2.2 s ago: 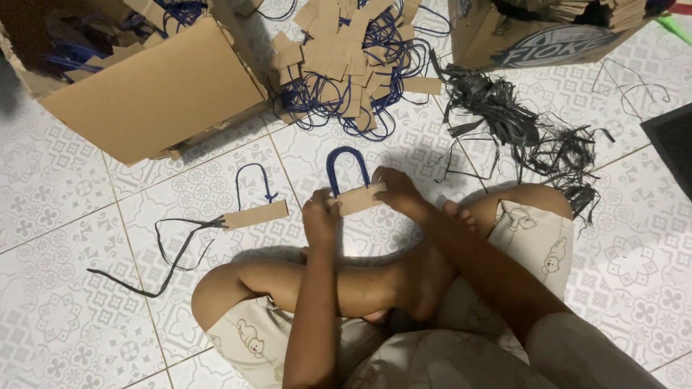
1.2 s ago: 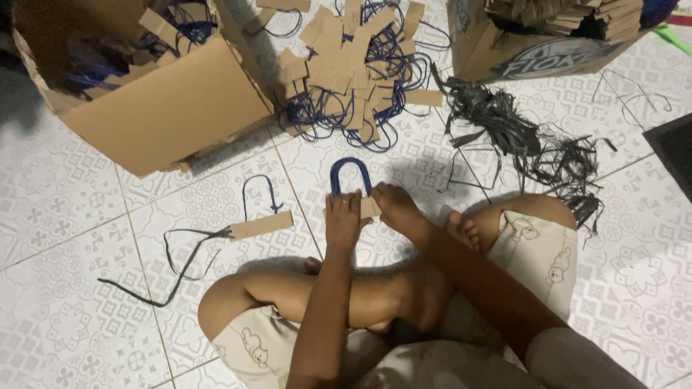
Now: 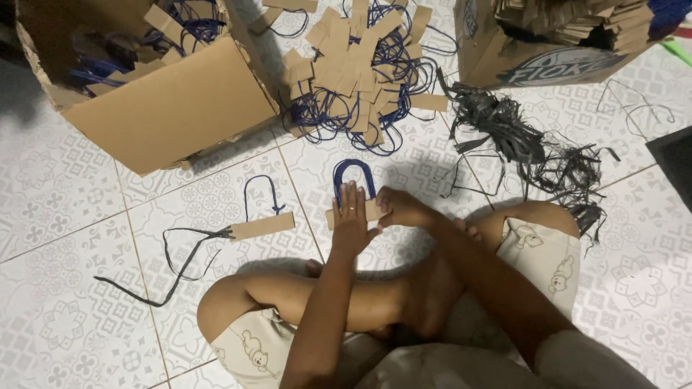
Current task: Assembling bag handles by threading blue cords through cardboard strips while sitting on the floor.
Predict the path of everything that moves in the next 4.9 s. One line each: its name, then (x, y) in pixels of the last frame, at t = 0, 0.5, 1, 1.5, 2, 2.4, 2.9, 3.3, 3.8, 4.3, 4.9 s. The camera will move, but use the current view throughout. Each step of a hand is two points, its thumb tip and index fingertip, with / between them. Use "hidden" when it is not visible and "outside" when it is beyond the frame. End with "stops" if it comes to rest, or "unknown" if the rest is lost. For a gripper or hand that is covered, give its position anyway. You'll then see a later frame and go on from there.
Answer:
left hand: (381, 231)/(361, 188) (341, 231)/(332, 204) (338, 216)/(312, 202) (343, 220)/(334, 210) (343, 220)/(334, 208) (341, 227)/(340, 215) (375, 228)/(364, 198) (381, 222)/(373, 194) (378, 223)/(374, 194) (373, 222)/(371, 191) (359, 184)/(343, 164)
right hand: (379, 228)/(379, 205) (384, 217)/(376, 193) (385, 196)/(391, 185) (381, 207)/(378, 196) (379, 208)/(374, 189) (380, 218)/(371, 208) (366, 194)/(375, 195) (360, 175)/(372, 167) (359, 173)/(365, 159) (372, 135)/(369, 136) (374, 131)/(381, 136)

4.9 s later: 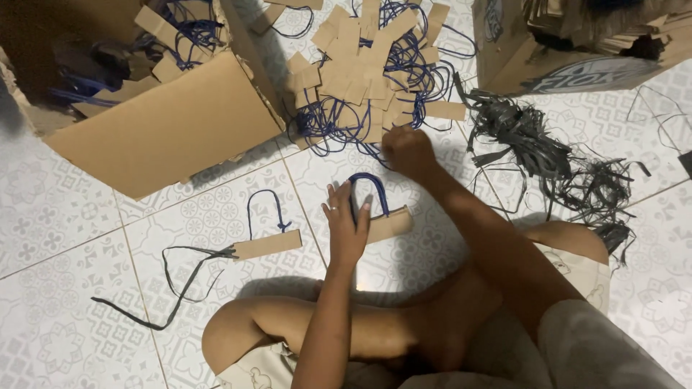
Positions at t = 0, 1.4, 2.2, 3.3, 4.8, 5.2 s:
cardboard strip with blue cord loop: (381, 129) (347, 207) (365, 243) (369, 231) hidden hidden
left hand: (369, 205)/(351, 183) (377, 237)/(365, 217) (338, 223)/(361, 216) (352, 234)/(346, 230) (379, 237)/(375, 210) (376, 236)/(374, 214)
right hand: (384, 142)/(391, 147) (355, 233)/(358, 217) (408, 175)/(400, 185) (394, 229)/(396, 216) (396, 239)/(388, 216) (367, 202)/(384, 193)

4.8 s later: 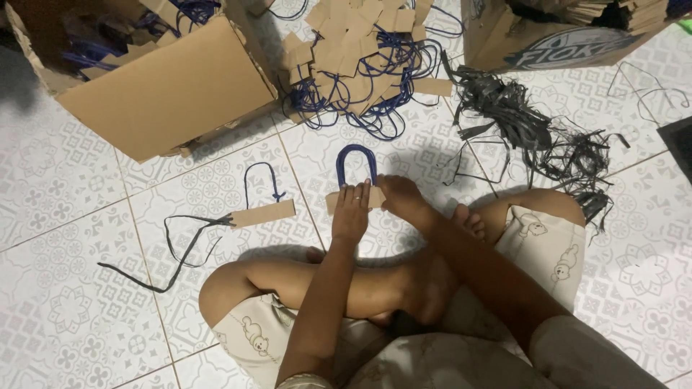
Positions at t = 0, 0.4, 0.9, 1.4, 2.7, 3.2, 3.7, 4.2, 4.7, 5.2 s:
left hand: (370, 206)/(367, 179) (368, 206)/(366, 185) (369, 207)/(368, 182) (372, 208)/(366, 180) (343, 215)/(332, 188) (345, 216)/(334, 189) (382, 217)/(371, 184) (391, 203)/(373, 171) (363, 107)/(357, 92) (362, 114)/(357, 111)
right hand: (387, 206)/(379, 185) (359, 172)/(375, 164) (362, 164)/(372, 169) (390, 206)/(379, 188) (393, 206)/(380, 175) (393, 203)/(383, 178) (378, 195)/(377, 196) (370, 204)/(380, 202) (421, 225)/(435, 241) (430, 191)/(437, 208)

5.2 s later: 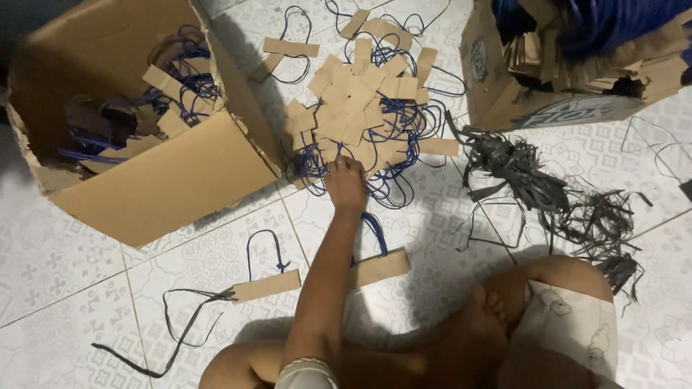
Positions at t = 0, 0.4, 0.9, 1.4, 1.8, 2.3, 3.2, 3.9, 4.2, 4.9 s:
cardboard strip with blue cord loop: hidden (373, 112) (391, 237) (376, 247) (366, 255) (365, 256) (365, 250) (343, 243) (359, 256) (390, 249)
left hand: (365, 174)/(359, 171) (334, 118)/(339, 108) (338, 203)/(316, 172) (351, 262)/(345, 255) (334, 270)/(333, 262) (353, 270)/(338, 267) (327, 253)/(330, 242) (336, 256)/(348, 255) (357, 263)/(359, 257) (370, 270)/(364, 263)
right hand: (446, 318)/(455, 338) (445, 263)/(423, 253) (395, 223)/(403, 218) (402, 240)/(402, 220) (403, 241)/(396, 232) (389, 248)/(392, 241) (390, 242)/(384, 236) (359, 300)/(350, 280) (372, 251)/(385, 222) (382, 246)/(385, 240)

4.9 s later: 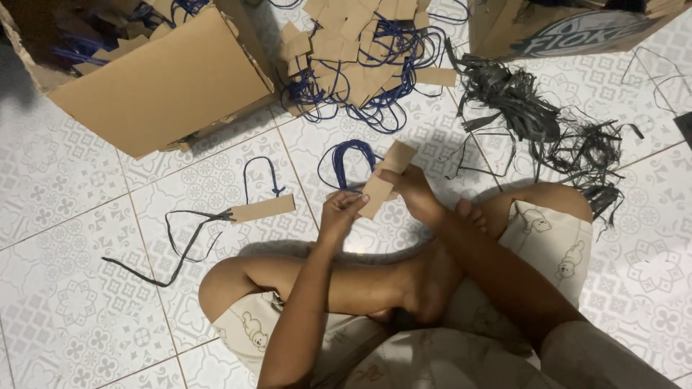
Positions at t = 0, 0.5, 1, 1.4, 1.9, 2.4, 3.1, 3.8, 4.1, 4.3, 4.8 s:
cardboard strip with blue cord loop: (384, 178) (364, 190) (360, 191) hidden hidden hidden hidden hidden hidden hidden hidden
cardboard strip with blue cord loop: hidden hidden hidden hidden hidden hidden (359, 87) (350, 56) (343, 115) (355, 143) (351, 181)
left hand: (365, 200)/(359, 196) (344, 195)/(335, 186) (365, 198)/(365, 176) (375, 205)/(373, 178) (378, 204)/(372, 175) (378, 204)/(372, 176) (368, 169)/(353, 148) (349, 139)/(344, 126) (292, 134)/(329, 121) (310, 138)/(329, 129) (339, 193)/(335, 185)
right hand: (375, 171)/(379, 169) (398, 174)/(398, 165) (392, 179)/(389, 176) (389, 182)/(389, 169) (387, 201)/(381, 176) (383, 214)/(378, 186) (369, 93)/(367, 84) (364, 69)/(370, 58) (378, 103)/(383, 106) (393, 135)/(395, 134) (391, 179)/(395, 171)

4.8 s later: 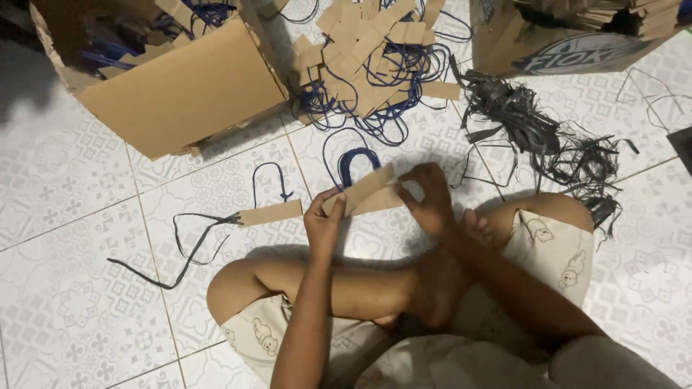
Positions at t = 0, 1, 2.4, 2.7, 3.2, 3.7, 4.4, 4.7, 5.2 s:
cardboard strip with blue cord loop: (358, 188) (395, 235) (375, 193) (374, 199) (370, 207) hidden hidden hidden hidden
left hand: (347, 200)/(342, 192) (379, 212)/(374, 213) (356, 198)/(353, 197) (352, 201)/(350, 202) (353, 209)/(342, 209) (369, 205)/(368, 195) (369, 216)/(369, 193) (370, 219)/(368, 193) (330, 201)/(317, 201)
right hand: (397, 187)/(400, 180) (375, 235)/(380, 246) (392, 196)/(394, 185) (397, 198)/(397, 189) (393, 198)/(389, 196) (391, 208)/(388, 190) (396, 209)/(384, 189) (393, 212)/(381, 189) (395, 184)/(412, 177)

